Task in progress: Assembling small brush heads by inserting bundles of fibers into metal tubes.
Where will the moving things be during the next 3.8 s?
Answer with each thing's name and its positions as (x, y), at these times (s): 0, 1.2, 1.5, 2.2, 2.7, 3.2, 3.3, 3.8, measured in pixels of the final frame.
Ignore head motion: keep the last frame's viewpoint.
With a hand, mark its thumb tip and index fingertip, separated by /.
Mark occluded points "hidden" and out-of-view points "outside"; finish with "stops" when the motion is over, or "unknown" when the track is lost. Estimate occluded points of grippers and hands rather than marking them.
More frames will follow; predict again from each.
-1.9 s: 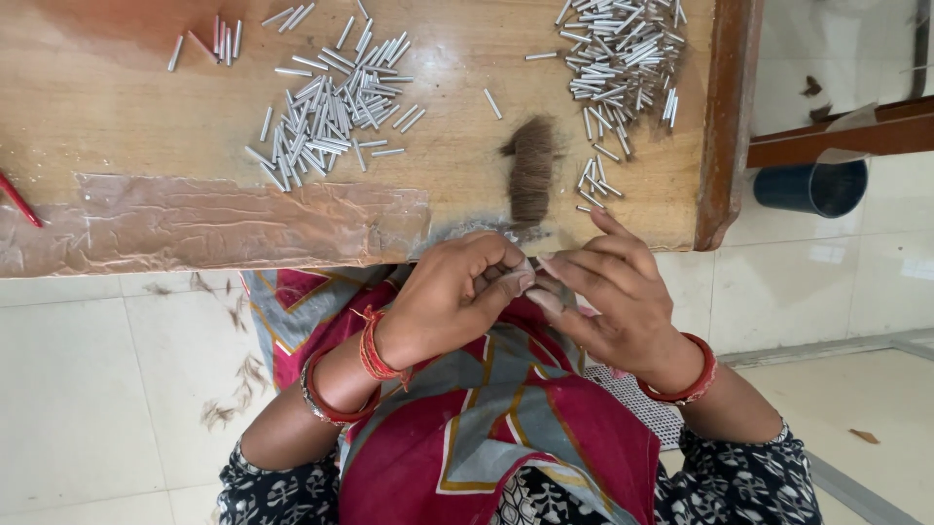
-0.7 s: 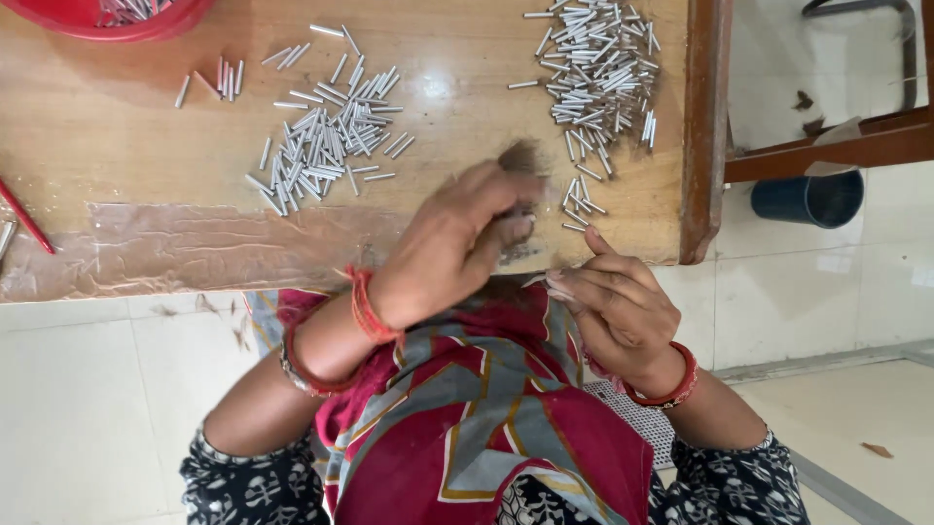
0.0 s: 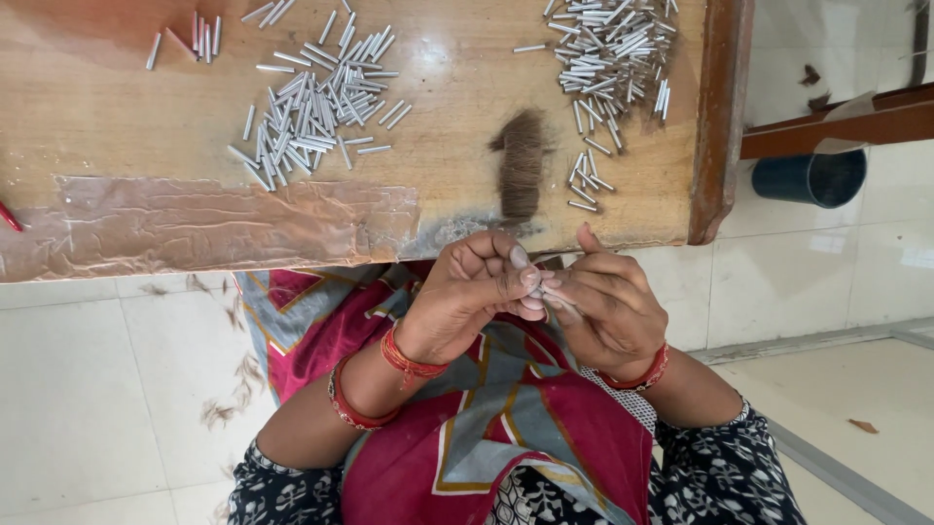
brown fiber bundle: (520, 168) (520, 168) (520, 168) (520, 168) (523, 181) (533, 183) (535, 184) (547, 193)
left hand: (521, 276)/(520, 264) (516, 270)/(512, 254) (520, 276)/(514, 265) (478, 202)/(480, 138) (479, 222)/(471, 134) (494, 240)/(484, 141) (499, 259)/(492, 162) (502, 280)/(485, 183)
right hand: (550, 289)/(551, 277) (549, 290)/(545, 262) (557, 292)/(546, 269) (552, 204)/(555, 172) (547, 202)/(557, 138) (623, 242)/(585, 125) (613, 261)/(571, 141) (572, 278)/(588, 186)

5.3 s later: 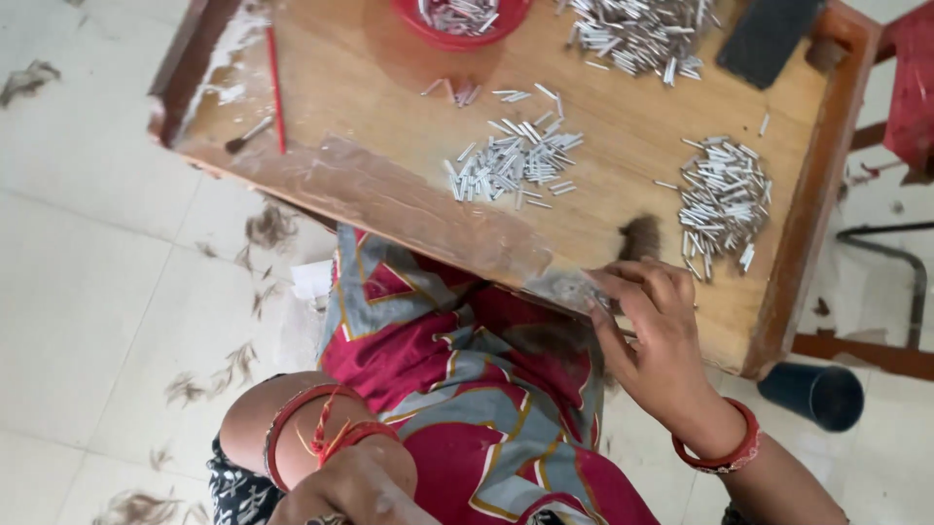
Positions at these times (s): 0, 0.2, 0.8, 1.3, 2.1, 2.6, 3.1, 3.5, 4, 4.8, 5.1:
brown fiber bundle: (639, 242) (639, 242) (639, 242) (639, 242) (639, 242) (639, 242) (614, 312) (628, 316) (644, 337) (644, 332) (646, 326)
right hand: (596, 309)/(593, 274) (553, 287)/(541, 252) (383, 166)/(400, 136) (397, 130)/(391, 118) (531, 187)/(533, 177) (615, 291)/(616, 288) (631, 349)/(609, 334) (647, 385)/(620, 362) (636, 396)/(639, 380) (635, 402)/(636, 390) (632, 402)/(632, 378)

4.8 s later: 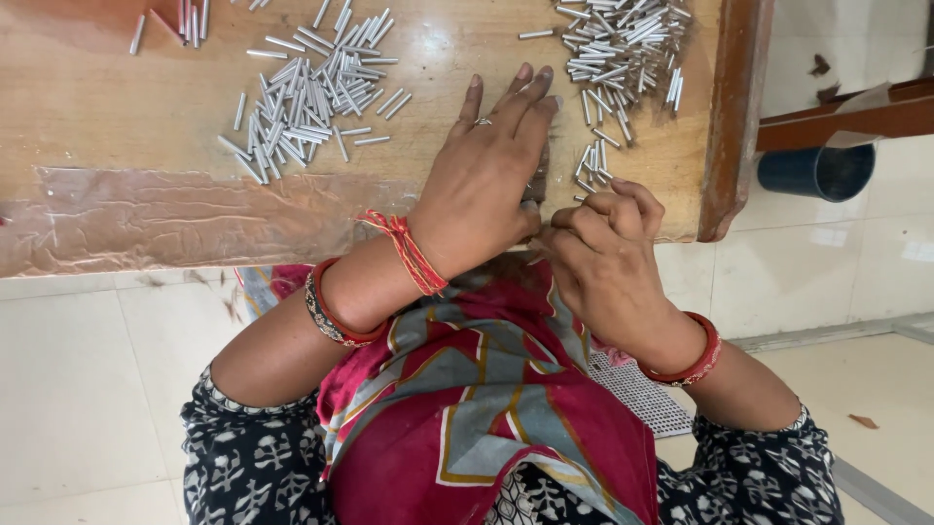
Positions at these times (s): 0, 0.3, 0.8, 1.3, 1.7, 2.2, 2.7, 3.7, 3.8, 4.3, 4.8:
brown fiber bundle: (537, 168) (528, 155) (524, 146) stops
small metal tube: (372, 140) (372, 140) (372, 140) (372, 140) (372, 140) (492, 217) (543, 281) (538, 266) (540, 266) (544, 276) (538, 270)
left hand: (526, 205)/(550, 100) (529, 197)/(531, 108) (514, 266)/(501, 245) (522, 276)/(522, 275) (488, 238)/(489, 233) (479, 226)/(485, 199) (526, 265)/(524, 252) (519, 261)/(514, 245) (519, 264)/(512, 249) (530, 269)/(521, 257) (527, 264)/(513, 250)
right hand: (548, 250)/(544, 237) (544, 251)/(537, 225) (541, 266)/(536, 252) (551, 285)/(540, 259) (560, 273)/(549, 260) (561, 273)/(551, 260) (562, 283)/(564, 272) (552, 274)/(547, 252) (544, 283)/(550, 240) (566, 289)/(557, 263) (553, 273)/(544, 257)

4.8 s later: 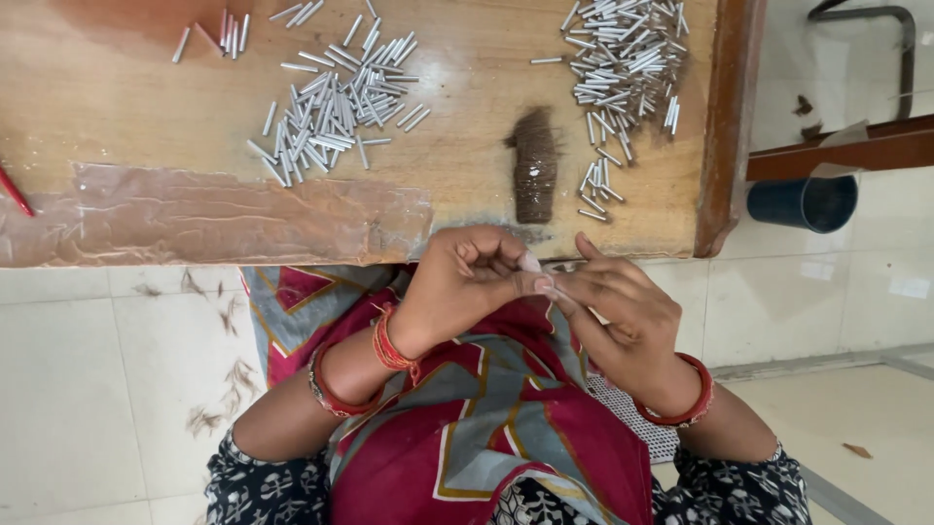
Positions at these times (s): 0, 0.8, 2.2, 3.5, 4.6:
brown fiber bundle: (534, 168) (546, 185) (541, 167) stops
small metal tube: (409, 114) (409, 114) (409, 114) hidden (556, 296)
left hand: (540, 279)/(527, 265) (532, 209)/(554, 157) (513, 241)/(505, 206) (427, 120)/(417, 108) (536, 283)/(536, 270)
right hand: (565, 289)/(558, 272) (581, 260)/(556, 238) (554, 273)/(548, 254) (582, 278)/(576, 260) (562, 298)/(565, 285)

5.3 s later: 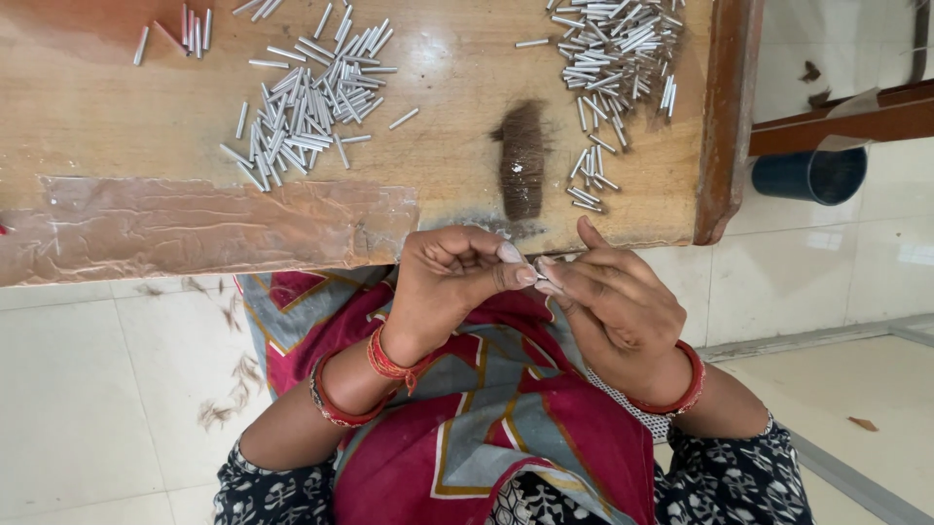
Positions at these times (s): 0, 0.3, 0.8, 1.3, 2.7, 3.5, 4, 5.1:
small metal tube: (403, 118) (403, 118) (403, 118) (403, 118) (403, 118) (403, 118) (403, 118) (531, 280)
left hand: (518, 271)/(513, 256) (519, 273)/(509, 256) (524, 284)/(517, 276) (515, 189)/(522, 134) (524, 209)/(546, 132) (518, 279)/(510, 272) (525, 284)/(533, 281) (519, 268)/(520, 246)
right hand: (550, 284)/(546, 261) (548, 295)/(553, 250) (559, 299)/(545, 274) (580, 245)/(553, 227) (545, 259)/(544, 245) (544, 290)/(542, 275) (552, 293)/(544, 268) (560, 290)/(558, 275)

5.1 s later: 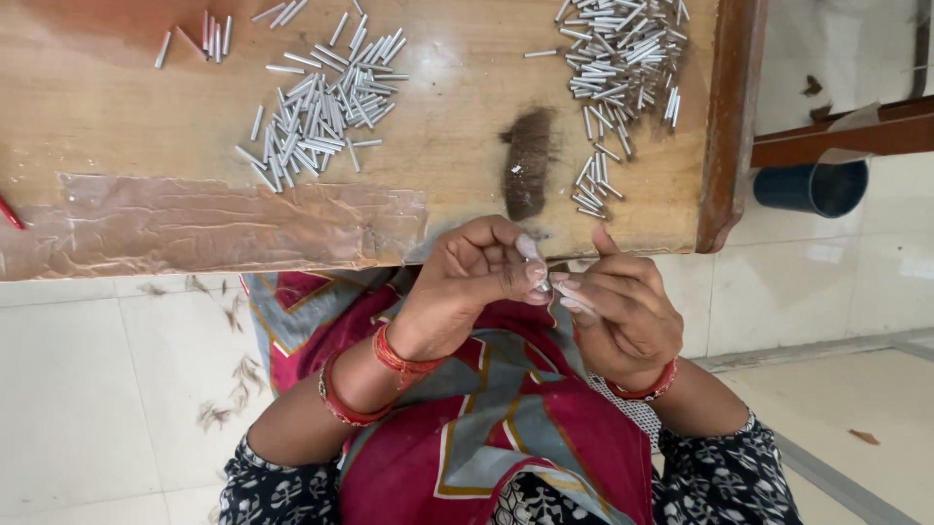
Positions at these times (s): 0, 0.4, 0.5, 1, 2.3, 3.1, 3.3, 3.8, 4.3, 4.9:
brown fiber bundle: (527, 163) (527, 163) (527, 163) (527, 163) (527, 163) (536, 181) (531, 178) (538, 182) (535, 175) (531, 164)
left hand: (527, 271)/(528, 250) (534, 278)/(532, 266) (533, 277)/(533, 266) (526, 263)/(521, 249) (534, 281)/(525, 268) (516, 189)/(537, 162) (523, 210)/(544, 134) (523, 219)/(545, 135) (533, 211)/(548, 128) (504, 267)/(493, 247)
right hand: (567, 294)/(566, 279) (562, 295)/(566, 281) (560, 294)/(563, 280) (561, 278)/(558, 258) (574, 296)/(557, 273) (578, 238)/(540, 224) (568, 254)/(549, 238) (546, 248)/(540, 236) (553, 261)/(548, 247) (543, 276)/(541, 262)

